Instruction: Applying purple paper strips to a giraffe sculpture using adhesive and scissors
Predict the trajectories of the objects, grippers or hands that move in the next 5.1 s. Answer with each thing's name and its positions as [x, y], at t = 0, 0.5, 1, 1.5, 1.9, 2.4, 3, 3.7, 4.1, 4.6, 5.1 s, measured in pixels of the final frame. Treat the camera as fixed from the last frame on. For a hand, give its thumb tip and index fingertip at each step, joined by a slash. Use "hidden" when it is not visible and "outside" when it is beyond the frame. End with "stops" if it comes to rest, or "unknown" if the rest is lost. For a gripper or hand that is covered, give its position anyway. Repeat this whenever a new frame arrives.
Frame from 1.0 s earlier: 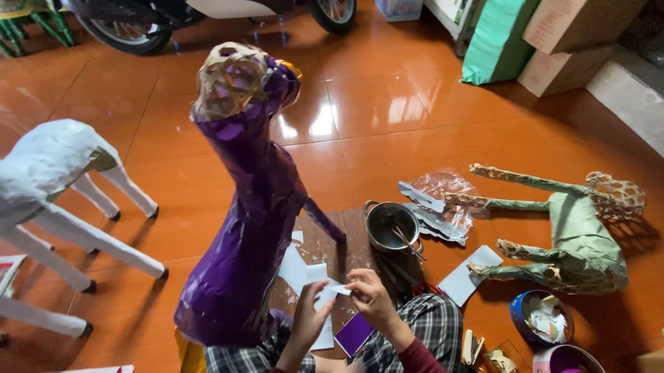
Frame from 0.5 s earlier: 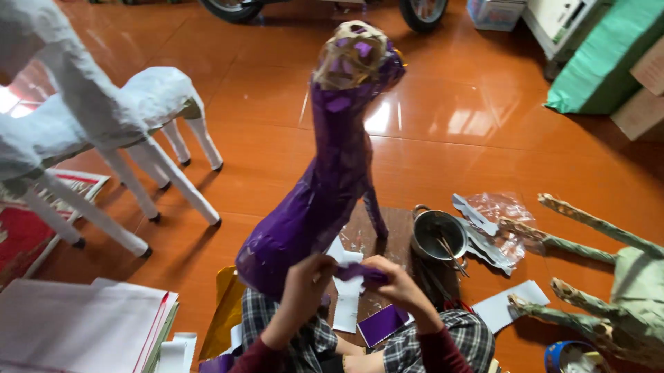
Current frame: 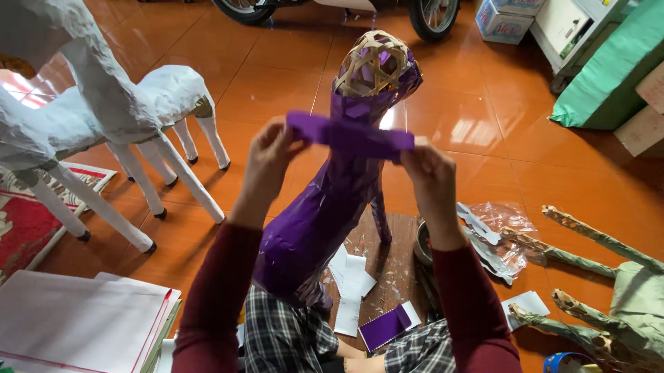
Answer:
purple paper strip with white back: [351, 137] [362, 87] [357, 90] [363, 87] [352, 111] hidden hidden hidden hidden hidden hidden
purple paper strip with white back: [350, 295] [350, 295] [350, 295] [350, 295] [350, 295] [356, 266] [357, 264] [358, 269] [357, 267] [353, 274] [356, 273]
wooden glue brush: [455, 242] [455, 242] [455, 242] [455, 242] [455, 242] [455, 242] [455, 242] [439, 239] [433, 242] [362, 247] [362, 294]
left hand: [293, 125]/[300, 128] [330, 62]/[335, 74] [342, 72]/[343, 82] [327, 74]/[340, 67] [307, 101]/[330, 117] [352, 301]/[364, 297] [350, 290]/[352, 289] [348, 288]/[350, 290] [351, 292]/[350, 288] [351, 298]/[349, 293] [350, 294]/[348, 295]
right hand: [402, 150]/[396, 159] [392, 106]/[387, 116] [382, 101]/[382, 114] [395, 111]/[408, 87] [378, 128]/[398, 101] [350, 308]/[352, 288] [366, 297]/[371, 294] [432, 268]/[438, 263] [437, 262]/[428, 261] [380, 279]/[371, 267] [387, 339]/[379, 327]

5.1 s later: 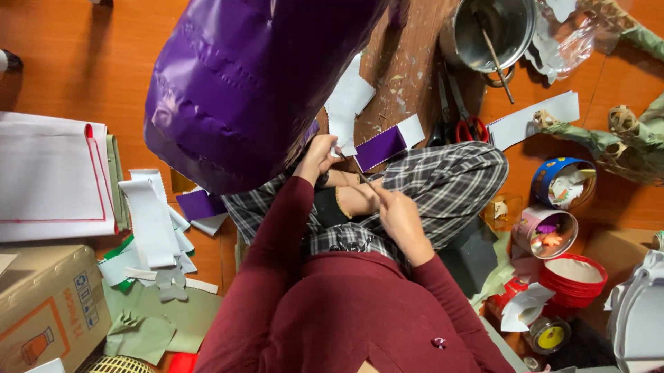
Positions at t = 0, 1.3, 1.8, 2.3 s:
purple paper strip with white back: [341, 114] [341, 114] [355, 127] [382, 108]
wooden glue brush: [356, 169] [500, 58] [502, 69] [502, 69]
left hand: [335, 135]/[333, 134] [334, 139]/[332, 139] [343, 127]/[345, 126] [358, 96]/[357, 91]
right hand: [383, 201]/[373, 188] [486, 103]/[481, 86] [360, 120]/[358, 114] [394, 130]/[393, 126]

